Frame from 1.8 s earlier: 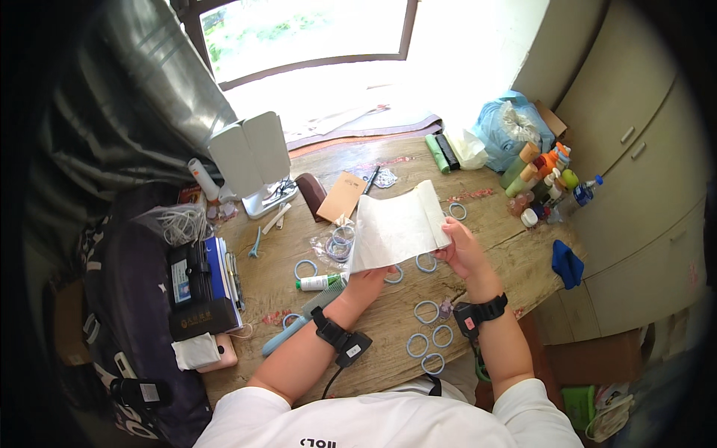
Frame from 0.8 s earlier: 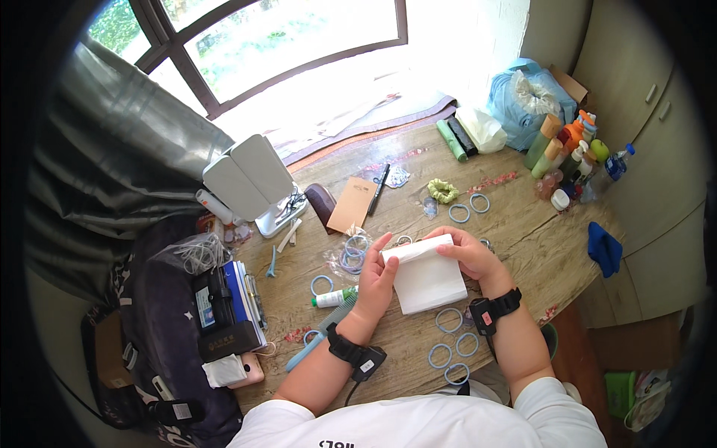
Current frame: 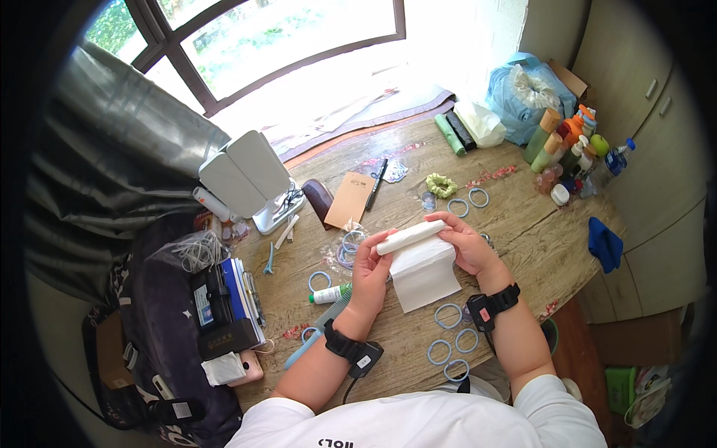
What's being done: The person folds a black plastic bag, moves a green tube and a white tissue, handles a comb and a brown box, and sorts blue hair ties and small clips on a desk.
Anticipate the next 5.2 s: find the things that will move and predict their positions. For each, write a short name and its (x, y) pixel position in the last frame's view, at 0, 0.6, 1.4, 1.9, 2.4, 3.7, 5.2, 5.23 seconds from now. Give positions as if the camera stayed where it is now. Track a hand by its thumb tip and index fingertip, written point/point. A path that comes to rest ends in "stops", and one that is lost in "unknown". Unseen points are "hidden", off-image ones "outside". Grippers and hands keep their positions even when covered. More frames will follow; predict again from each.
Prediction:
left hand: (391, 253)/(387, 233) (395, 254)/(386, 230) (390, 253)/(390, 231) (401, 259)/(407, 242) (403, 260)/(400, 244) (382, 250)/(369, 243) (391, 256)/(376, 233) (392, 257)/(377, 234)
right hand: (440, 231)/(427, 217) (439, 231)/(430, 225) (439, 233)/(428, 219) (431, 245)/(430, 223) (429, 252)/(434, 231) (437, 237)/(445, 224) (446, 227)/(454, 215) (445, 226)/(453, 214)

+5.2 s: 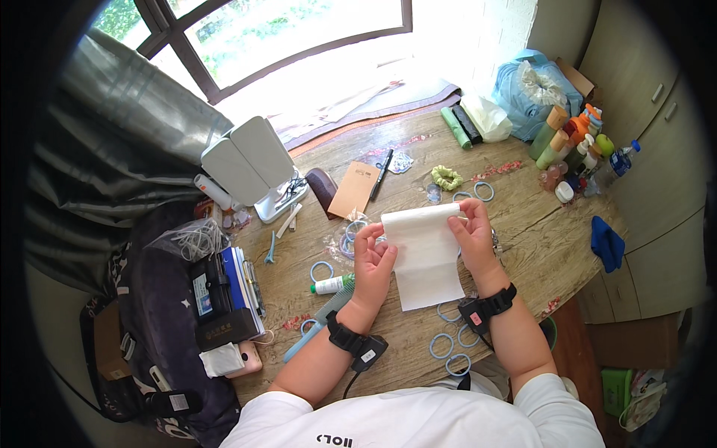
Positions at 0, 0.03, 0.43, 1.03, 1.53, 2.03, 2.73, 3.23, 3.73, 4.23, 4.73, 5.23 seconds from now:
white roll of thin sheet: (425, 242) (424, 242) (424, 242) (416, 246) (415, 247) (415, 242) (421, 246) (419, 237) (423, 238) (422, 215) (451, 136) (453, 126)
left hand: (395, 247)/(381, 224) (396, 248)/(381, 225) (394, 246)/(382, 227) (384, 240)/(375, 237) (386, 239)/(379, 225) (397, 251)/(389, 229) (401, 246)/(394, 225) (406, 251)/(393, 223) (409, 251)/(403, 232) (412, 250)/(394, 221) (426, 253)/(420, 233) unknown
right hand: (451, 219)/(459, 208) (451, 219)/(458, 206) (448, 220)/(454, 208) (450, 226)/(449, 220) (444, 233)/(442, 215) (439, 229)/(432, 213) (447, 232)/(441, 222) (445, 229)/(442, 206) (452, 229)/(450, 214) (453, 217)/(464, 206) (463, 142)/(463, 137) (459, 147)/(458, 133)

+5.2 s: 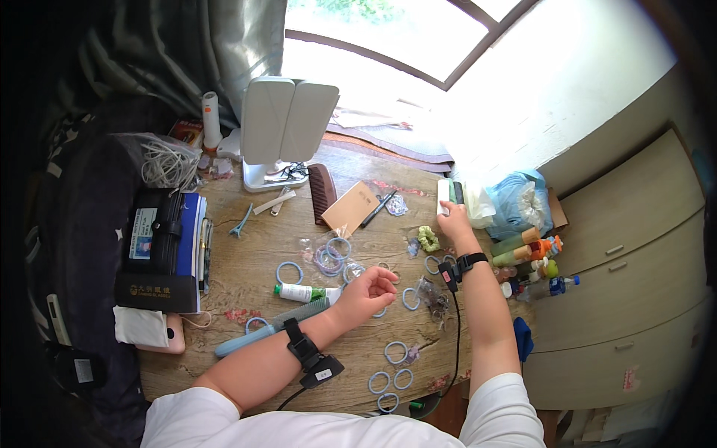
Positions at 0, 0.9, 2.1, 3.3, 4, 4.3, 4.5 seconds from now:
tan notebook: (350, 208) (350, 208) (434, 270) (265, 253) (149, 215) stops
right hand: (438, 215)/(442, 202) (375, 232)/(363, 198) (476, 280)/(444, 241) (429, 293)/(418, 275) (422, 298)/(412, 281) stops

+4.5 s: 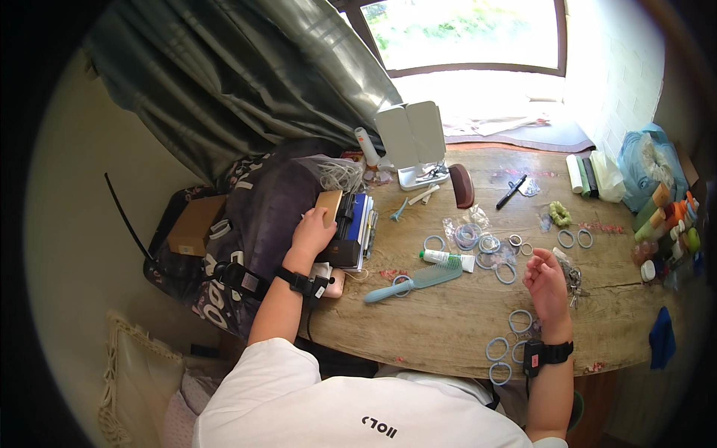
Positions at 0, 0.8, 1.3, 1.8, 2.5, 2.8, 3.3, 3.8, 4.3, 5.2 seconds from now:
light blue comb: (413, 282) (419, 280) (419, 278) (439, 267) (497, 286) stops
left hand: (334, 224)/(324, 211) (413, 291)/(413, 271) (410, 291)/(408, 278) (429, 287)/(426, 271) (451, 206)/(453, 200) (419, 194)/(419, 188) (411, 182)/(411, 182) (409, 177)/(411, 176) (405, 180)/(401, 169) (432, 186)/(432, 179)
right hand: (544, 266)/(535, 251) (536, 264)/(530, 259) (535, 263)/(529, 260) (531, 264)/(525, 260) (526, 265)/(521, 270) stops

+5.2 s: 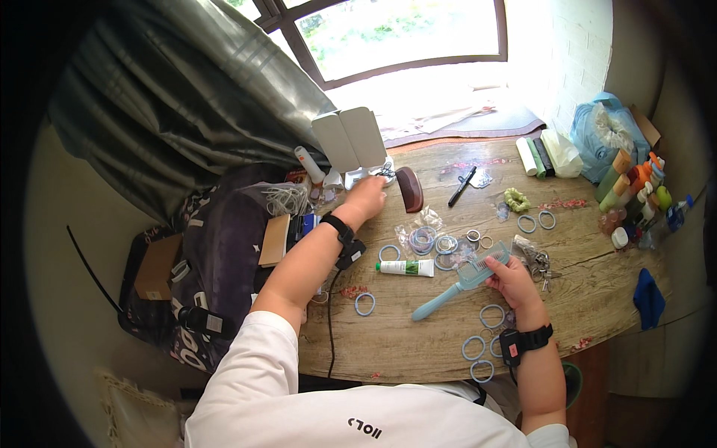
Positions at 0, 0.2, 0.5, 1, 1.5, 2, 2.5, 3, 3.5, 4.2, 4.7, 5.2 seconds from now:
light blue comb: (462, 284) (461, 285) (459, 285) (459, 285) (459, 284) (459, 284) (461, 281) (479, 289) (466, 225) (450, 162) (435, 162) (431, 159)
dark brown comb: (410, 189) (409, 185) (410, 177) (407, 171) (421, 168) stops
left hand: (380, 194)/(380, 187) (410, 204)/(422, 196) (409, 202)/(421, 193) (404, 197)/(414, 184) (406, 199)/(417, 184) (415, 198)/(413, 178) (434, 196)/(437, 188) (488, 259)/(483, 258) (444, 240)/(444, 237) (456, 252)/(459, 250) stops
right hand: (489, 257)/(484, 262) (489, 258)/(485, 263) (487, 258)/(483, 263) (486, 259)/(483, 264) (488, 258)/(483, 264) (488, 259)/(484, 264) (485, 267)/(483, 261) (489, 261)/(487, 251) (472, 246)/(473, 227) (461, 162)/(458, 157) (445, 173)/(438, 160) (445, 173)/(435, 163)

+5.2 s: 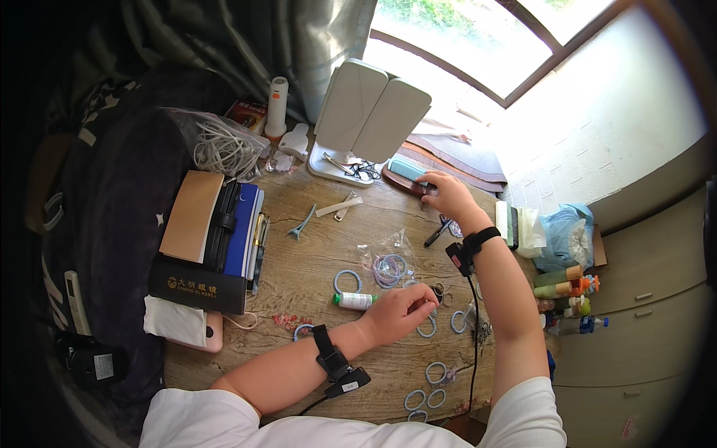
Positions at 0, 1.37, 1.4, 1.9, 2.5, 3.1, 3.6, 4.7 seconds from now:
black pen: (438, 232) (438, 232) (438, 232) (438, 232) (438, 232) (438, 232) (438, 232) (433, 247)
left hand: (431, 307)/(431, 303) (432, 305)/(433, 302) (432, 305)/(433, 302) (432, 305)/(433, 301) (432, 305)/(433, 301) (429, 306)/(429, 304) (422, 311)/(417, 316) (410, 311)/(408, 313)
right hand: (426, 200)/(420, 182) (428, 193)/(430, 171) (428, 193)/(431, 171) (437, 196)/(439, 174) (437, 191)/(426, 166) (423, 206)/(419, 186) (409, 280)/(418, 257) (431, 264)/(437, 258)

